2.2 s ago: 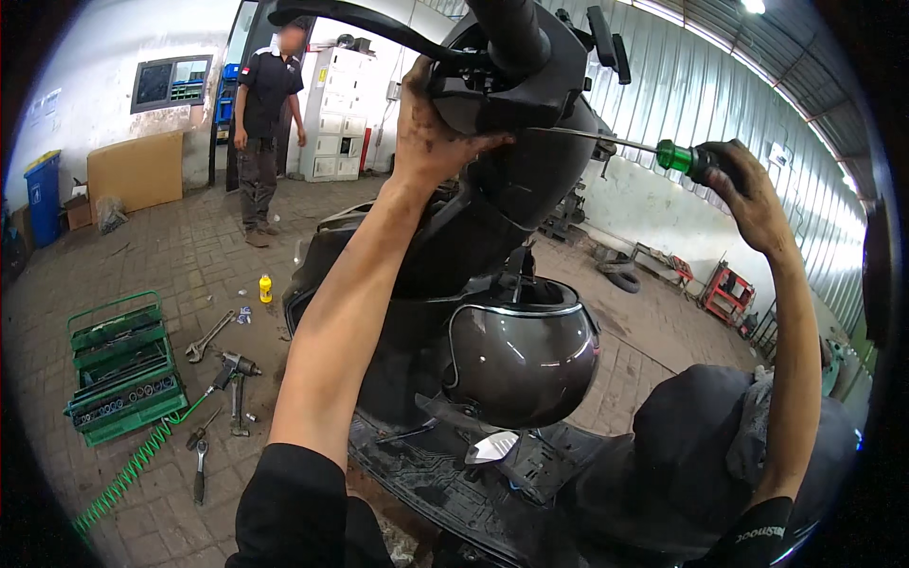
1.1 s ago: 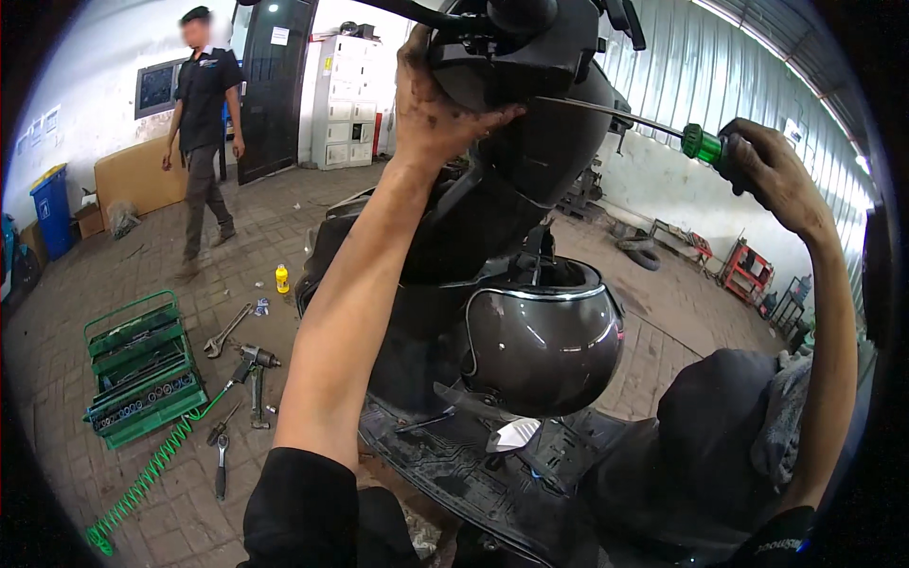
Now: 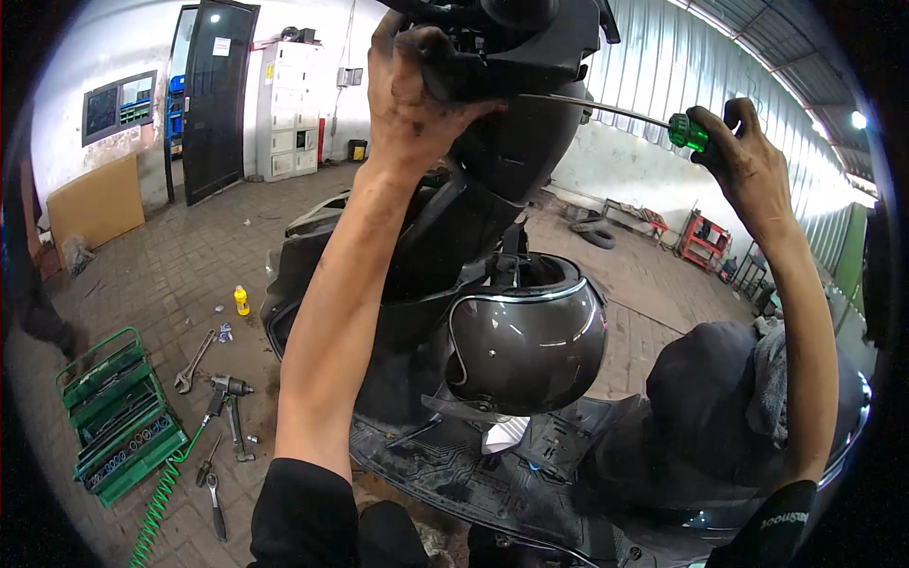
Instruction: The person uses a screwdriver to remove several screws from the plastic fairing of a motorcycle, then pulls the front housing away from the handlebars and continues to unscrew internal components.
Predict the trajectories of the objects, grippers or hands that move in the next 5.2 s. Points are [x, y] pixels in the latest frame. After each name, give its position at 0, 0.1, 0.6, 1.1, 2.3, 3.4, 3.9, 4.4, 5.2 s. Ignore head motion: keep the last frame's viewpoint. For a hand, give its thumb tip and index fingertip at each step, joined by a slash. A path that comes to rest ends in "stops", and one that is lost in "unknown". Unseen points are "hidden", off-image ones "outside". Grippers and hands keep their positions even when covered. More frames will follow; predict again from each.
green-handled screwdriver: [676, 129] [676, 127] [675, 118] [669, 122] [670, 121] [676, 129] [659, 131] [681, 154] [715, 195]
black scooter handlebar assembly: [511, 60] [514, 61] [515, 57] [509, 54] [504, 58] [511, 83] stops
left hand: [504, 109]/[449, 30] [504, 108]/[453, 36] [492, 100]/[440, 33] [487, 95]/[433, 36] [493, 100]/[434, 32] [549, 192]/[517, 154] [522, 98]/[516, 96] [509, 105]/[507, 99] [546, 135]/[503, 113]
right hand: [708, 151]/[694, 108] [706, 151]/[694, 107] [715, 139]/[694, 109] [699, 149]/[687, 112] [709, 165]/[716, 114] [729, 164]/[717, 113] [709, 164]/[689, 118] [721, 179]/[704, 142] [734, 233]/[737, 195]

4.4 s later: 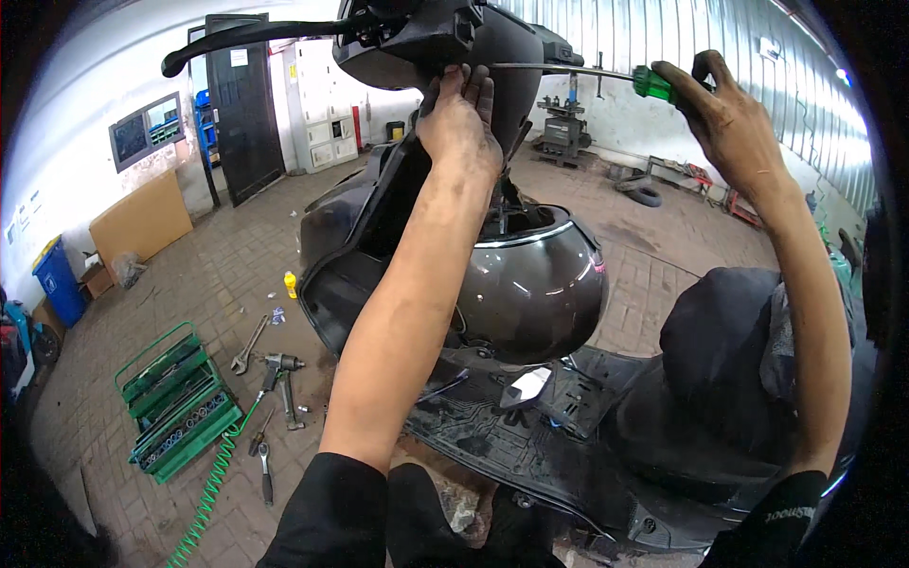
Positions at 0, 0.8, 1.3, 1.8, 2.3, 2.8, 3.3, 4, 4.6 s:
green-handled screwdriver: [639, 80] [703, 122] [704, 97] [677, 99] [684, 101] [688, 118] [690, 159] [712, 190] [674, 182]
black scooter handlebar assembly: [457, 40] [457, 40] [457, 40] [457, 40] [457, 40] [482, 64] [651, 94] [729, 119] [486, 57]
left hand: [453, 70]/[454, 66] [489, 89]/[450, 79] [256, 74]/[278, 55] [253, 73]/[281, 52] [233, 109]/[264, 80] [104, 134]/[139, 84] [611, 435]/[568, 200] [564, 235]/[587, 193] [185, 47]/[199, 60]
right hand: [693, 99]/[658, 62] [734, 163]/[728, 119] [733, 145]/[734, 101] [706, 143]/[704, 102] [711, 145]/[712, 104] [711, 161]/[714, 122] [717, 195]/[712, 160] [738, 227]/[735, 194] [703, 237]/[704, 179]

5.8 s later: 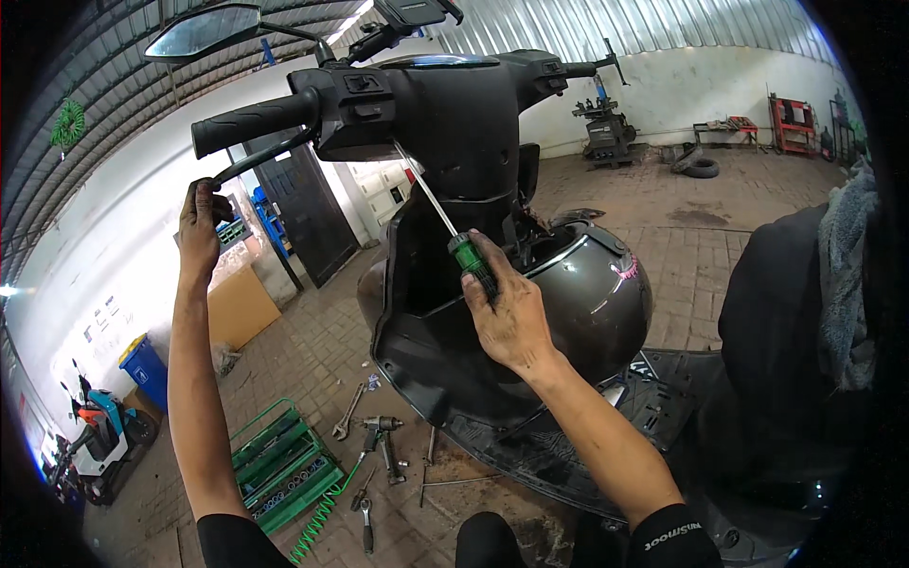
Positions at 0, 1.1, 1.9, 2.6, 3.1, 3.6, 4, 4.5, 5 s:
green-handled screwdriver: [459, 244] [449, 247] [434, 259] [444, 250] [438, 251] [435, 248] [446, 240] [440, 241] [426, 242]
left hand: [202, 182]/[220, 185] [203, 183]/[219, 183] [213, 162]/[226, 166] [402, 172]/[377, 156] [405, 166]/[386, 143] [406, 165]/[390, 143] [410, 167]/[395, 140] [415, 168]/[401, 141] [398, 159]/[389, 151]
right hand: [469, 277]/[478, 231] [451, 278]/[464, 238] [445, 287]/[444, 258] [449, 279]/[457, 251] [443, 279]/[450, 250] [436, 276]/[449, 245] [448, 273]/[459, 232] [437, 255]/[451, 226] [424, 259]/[433, 232]

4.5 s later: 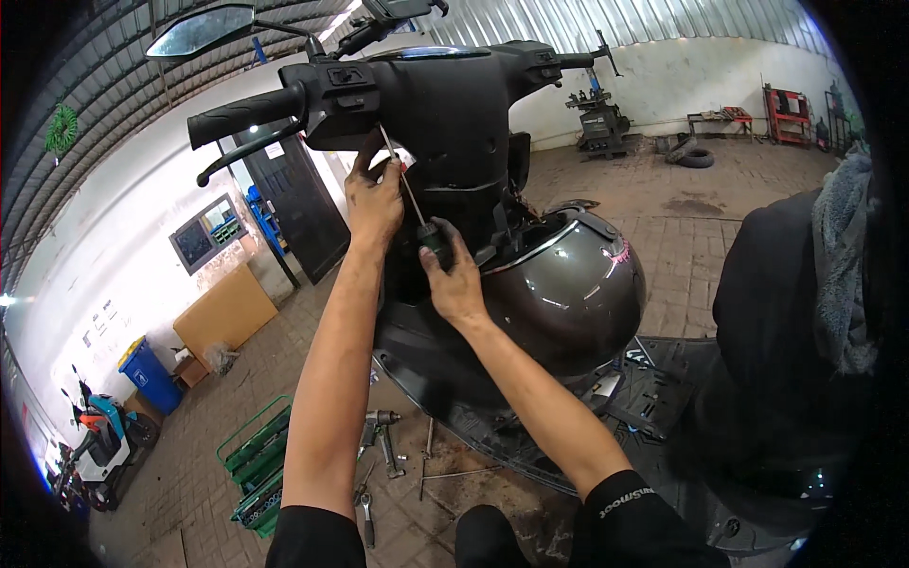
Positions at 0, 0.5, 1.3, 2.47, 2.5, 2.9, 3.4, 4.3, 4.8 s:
green-handled screwdriver: [426, 231] [412, 233] [431, 231] [609, 499] [613, 520] hidden hidden hidden [724, 494]
left hand: [400, 160]/[385, 134] [383, 151]/[375, 144] [380, 114]/[370, 139] [499, 396]/[495, 390] [514, 428]/[509, 421] [674, 557]/[665, 554] [715, 537]/[715, 523] [695, 510]/[691, 501] [563, 386]/[576, 387]
right hand: [424, 245]/[437, 216] [411, 250]/[419, 223] [425, 250]/[443, 217] [593, 527]/[617, 491] [591, 551]/[619, 515] unknown

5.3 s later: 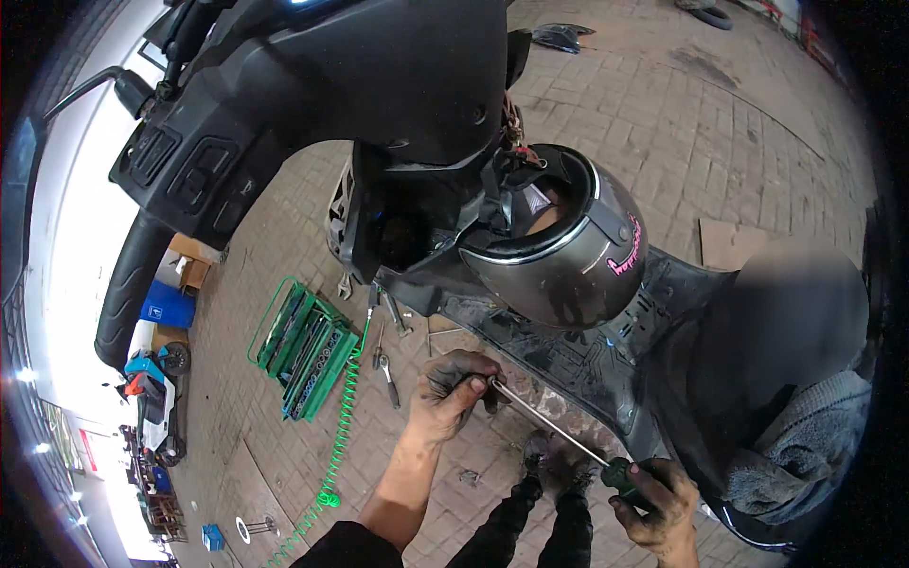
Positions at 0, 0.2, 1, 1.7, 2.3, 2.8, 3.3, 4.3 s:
green-handled screwdriver: [612, 470] [634, 465] [530, 283] [495, 221] [480, 197] [503, 138] [470, 79] [412, 49]
black scooter handlebar assembly: [348, 78] [348, 78] [348, 78] [376, 87] [382, 86] [365, 44] [303, 37] [308, 25]
small metal screw: [491, 381] [500, 384] [314, 159] [282, 142] hidden hidden hidden hidden
left hand: [477, 384]/[488, 369] [495, 381]/[499, 369] [324, 154]/[314, 152] [292, 178]/[296, 171] [329, 180]/[317, 164] [359, 119]/[291, 99] [327, 94]/[213, 119] [322, 88]/[214, 102]
right hand: [614, 506]/[630, 474] [648, 500]/[652, 471] [566, 362]/[556, 282] [592, 318]/[519, 225] [578, 308]/[477, 228] [651, 232]/[572, 196] [652, 148]/[539, 40] [639, 102]/outside

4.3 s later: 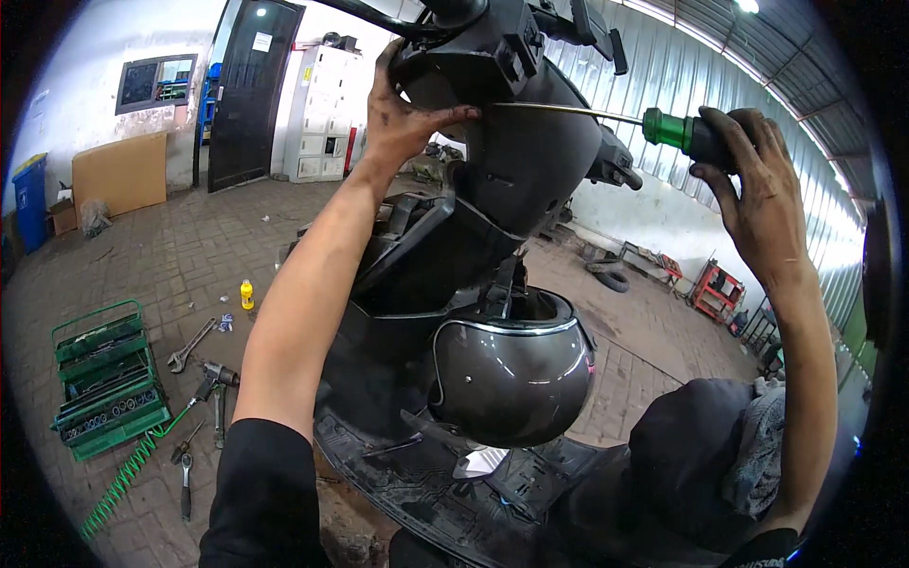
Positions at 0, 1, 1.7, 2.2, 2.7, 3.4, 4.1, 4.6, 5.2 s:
green-handled screwdriver: [649, 124] [645, 133] [644, 129] [638, 133] [637, 128] [647, 127] [638, 120] [736, 171] [742, 358]
black scooter handlebar assembly: [507, 82] [509, 86] [507, 88] [505, 91] [503, 89] [509, 90] [505, 90] [513, 102] [519, 111]
left hand: [474, 116]/[408, 43] [475, 113]/[413, 42] [476, 117]/[409, 39] [472, 114]/[407, 43] [470, 114]/[407, 47] [485, 125]/[411, 40] [477, 118]/[403, 41] [442, 129]/[378, 64] [457, 117]/[383, 38]
right hand: [705, 164]/[713, 118] [682, 153]/[704, 108] [697, 173]/[699, 89] [712, 177]/[700, 104] [709, 179]/[694, 102] [694, 149]/[719, 108] [673, 138]/[709, 119] [777, 188]/[785, 183] [759, 379]/[769, 366]

